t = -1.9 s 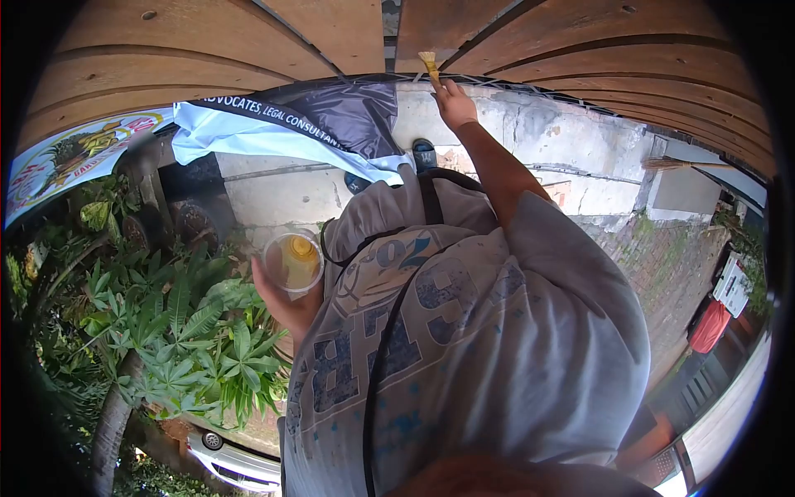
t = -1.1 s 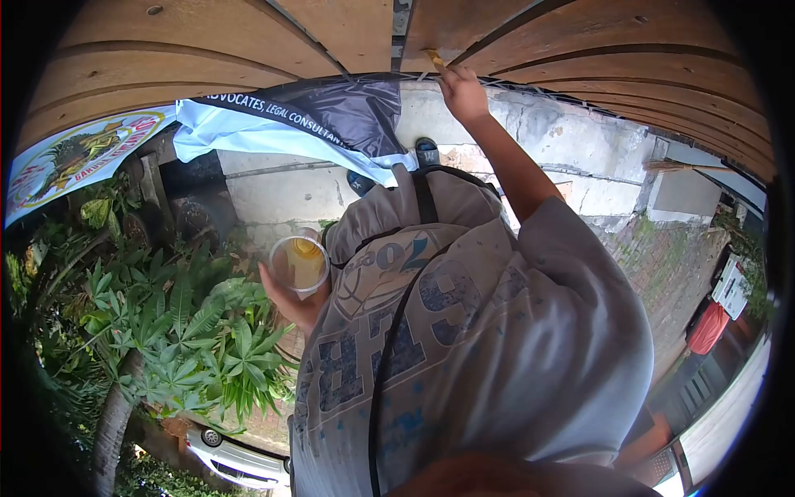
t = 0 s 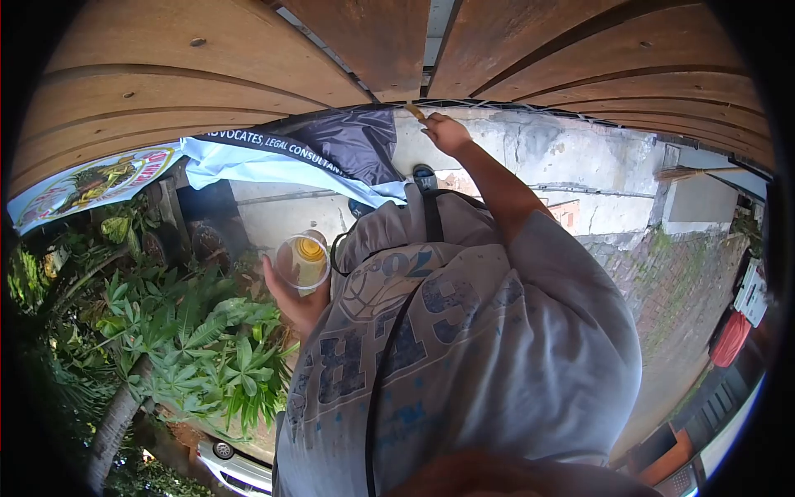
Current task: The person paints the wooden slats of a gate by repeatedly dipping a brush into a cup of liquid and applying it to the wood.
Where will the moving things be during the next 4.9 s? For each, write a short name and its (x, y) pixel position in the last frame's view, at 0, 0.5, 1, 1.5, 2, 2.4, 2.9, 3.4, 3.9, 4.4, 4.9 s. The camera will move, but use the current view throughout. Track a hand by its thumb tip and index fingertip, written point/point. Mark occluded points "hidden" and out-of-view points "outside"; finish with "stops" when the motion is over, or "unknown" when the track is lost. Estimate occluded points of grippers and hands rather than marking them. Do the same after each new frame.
paintbrush with orange-tipped handle: (420, 116) (424, 98) (451, 86) (433, 124) (426, 100) (407, 40) (410, 99) (447, 156) hidden hidden hidden
clear plastic cup of varnish: (302, 262) (331, 299) (363, 338) (390, 381) (396, 360) (389, 362) (396, 358) (402, 356) (405, 347) stops
left hand: (325, 267)/(261, 256) (360, 296)/(297, 303) (384, 333)/(330, 346) (409, 376)/(368, 389) (414, 357)/(371, 363) (408, 360)/(365, 365) (414, 359)/(373, 360) (420, 357)/(380, 357) (422, 348)/(379, 346) (428, 349)/(382, 346) (430, 348)/(386, 344)
right hand: (425, 131)/(420, 121) (424, 113)/(422, 101) (459, 119)/(454, 105) (439, 134)/(433, 123) unknown

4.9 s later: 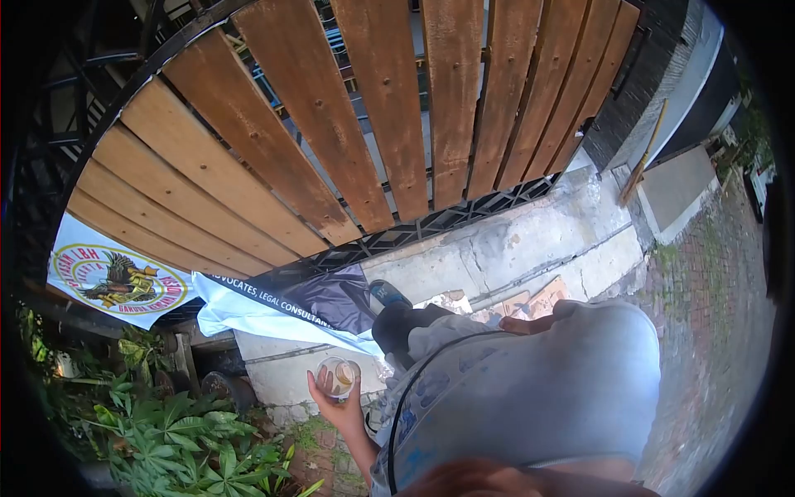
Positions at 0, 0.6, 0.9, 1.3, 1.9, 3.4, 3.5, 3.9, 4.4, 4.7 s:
paintbrush with orange-tipped handle: hidden hidden hidden (490, 274) (439, 288) (361, 265) (358, 268) (355, 263) (359, 265) (352, 263)
clear plastic cup of varnish: (337, 379) (343, 368) (345, 381) (353, 382) (367, 353) (352, 271) (352, 272) (347, 269) (352, 273) (345, 272)
left hand: (359, 383)/(309, 371) (366, 375)/(314, 361) (367, 385)/(313, 375) (371, 387)/(322, 376) (384, 358)/(341, 346) (361, 272)/(338, 270) (360, 274)/(337, 271) (356, 271)/(332, 269) (360, 275)/(338, 271) (355, 273)/(330, 270)
right hand: (487, 325)/(492, 324) (502, 332)/(507, 330) (494, 331)/(498, 326) (487, 281)/(484, 266) (450, 288)/(446, 286) (362, 266)/(361, 263) (361, 271)/(358, 266) (360, 265)/(356, 261) (358, 264)/(361, 263) (356, 264)/(354, 260)

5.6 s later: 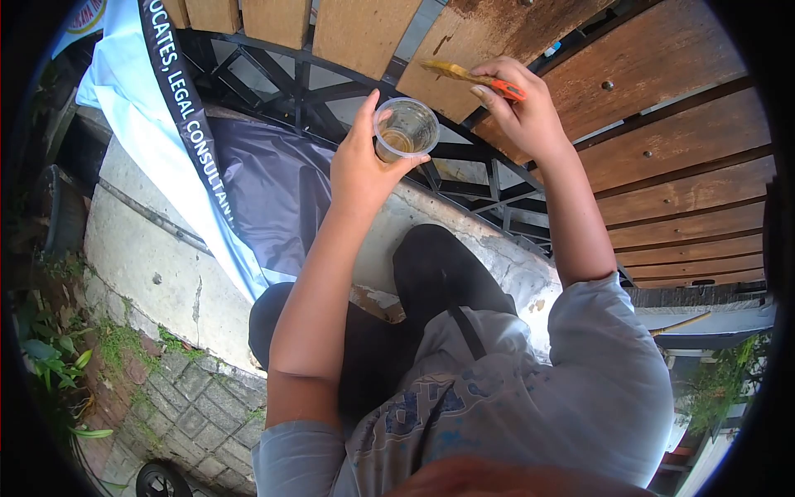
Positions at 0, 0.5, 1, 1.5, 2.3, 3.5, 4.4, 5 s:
paintbrush with orange-tipped handle: (475, 78) (516, 58) (436, 119) (543, 23) (524, 15) (511, 61) (495, 77) (441, 194)
clear plastic cup of varnish: (404, 130) (381, 165) (378, 174) (378, 179) (382, 187) (377, 188) (379, 189) (403, 179)
left hand: (426, 159)/(374, 92) (402, 196)/(355, 127) (398, 205)/(353, 136) (395, 210)/(356, 141) (397, 218)/(362, 153) (389, 219)/(360, 156) (391, 221)/(362, 156) (409, 202)/(382, 133)
right hand: (477, 87)/(478, 71) (501, 87)/(504, 58) (442, 142)/(435, 119) (527, 44)/(531, 18) (519, 25)/(526, 2) (508, 93)/(506, 71) (496, 107)/(495, 91) (449, 196)/(446, 187)

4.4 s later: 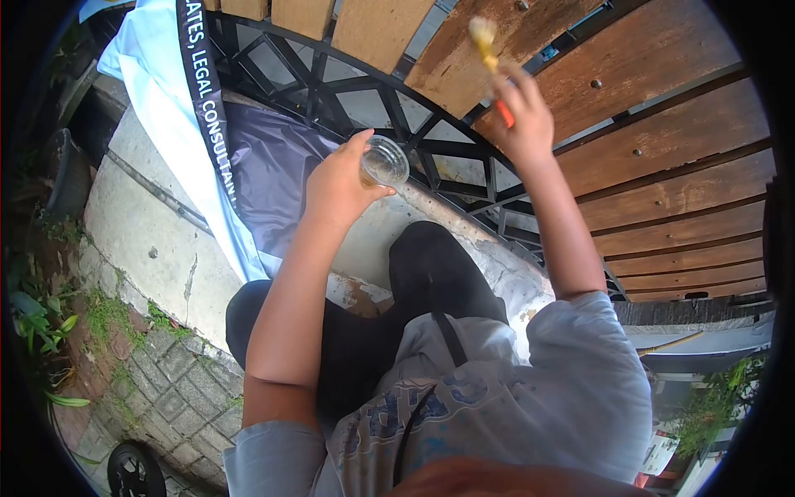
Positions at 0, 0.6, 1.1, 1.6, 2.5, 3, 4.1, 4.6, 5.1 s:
paintbrush with orange-tipped handle: (492, 68) (439, 167) (468, 154) (470, 158) (499, 97) (493, 82) (459, 114) (540, 54) (448, 120)
clear plastic cup of varnish: (383, 163) (405, 153) (418, 147) (424, 154) (433, 118) (430, 108) (385, 147) (389, 182) (385, 175)
left hand: (390, 194)/(370, 132) (409, 176)/(390, 109) (427, 176)/(388, 99) (433, 182)/(402, 105) (446, 145)/(406, 75) (442, 132)/(406, 69) (399, 173)/(362, 112) (403, 212)/(369, 141) (399, 205)/(366, 135)
right hand: (492, 96)/(491, 80) (446, 169)/(444, 161) (477, 155)/(472, 150) (479, 149)/(479, 154) (505, 93)/(500, 93) (497, 79)/(499, 75) (465, 134)/(463, 120) (533, 72)/(538, 54) (451, 138)/(449, 125)

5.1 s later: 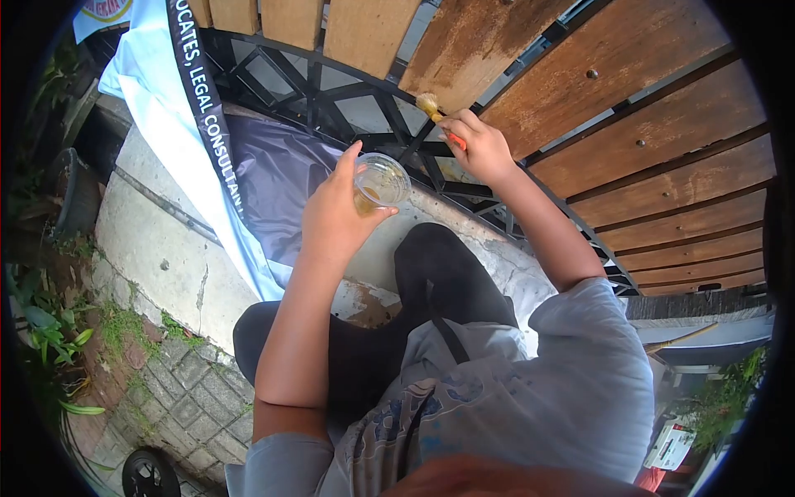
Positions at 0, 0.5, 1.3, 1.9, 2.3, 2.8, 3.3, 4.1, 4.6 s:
paintbrush with orange-tipped handle: (442, 122) (486, 92) (484, 95) (533, 75) (469, 145) (416, 173) (478, 139) (523, 92) (488, 119)
clear plastic cup of varnish: (379, 183) (370, 174) (367, 178) (363, 178) (367, 168) (383, 166) (413, 138) (399, 117) (367, 126)
left hand: (395, 212)/(358, 144) (380, 202)/(351, 138) (378, 205)/(348, 140) (375, 206)/(347, 139) (374, 197)/(346, 130) (389, 193)/(359, 118) (425, 169)/(385, 98) (415, 139)/(372, 85) (387, 146)/(339, 97)
right hand: (447, 140)/(444, 127) (490, 118)/(488, 104) (487, 120)/(483, 106) (527, 97)/(529, 86) (473, 160)/(475, 147) (416, 182)/(413, 173) (488, 140)/(484, 133) (517, 110)/(518, 96) (488, 133)/(486, 120)

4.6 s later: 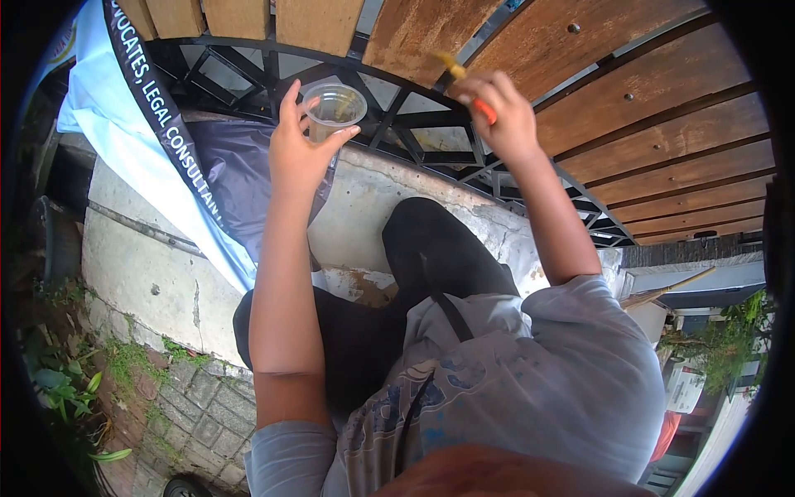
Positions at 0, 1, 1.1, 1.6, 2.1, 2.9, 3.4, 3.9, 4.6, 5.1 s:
paintbrush with orange-tipped handle: (466, 84) (482, 29) (486, 24) (438, 80) (425, 86) (386, 82) (383, 67) (434, 130) (445, 101) (412, 97)
clear plastic cup of varnish: (333, 109) (328, 124) (327, 125) (333, 129) (336, 129) (322, 132) (327, 135) (352, 129) (378, 103) (310, 106)
right hand: (468, 99)/(463, 85) (484, 41)/(483, 26) (483, 42)/(481, 24) (444, 102)/(442, 86) (434, 103)/(428, 86) (402, 98)/(391, 88) (412, 69)/(389, 67) (460, 136)/(451, 127) (449, 110)/(448, 96) (417, 108)/(420, 97)

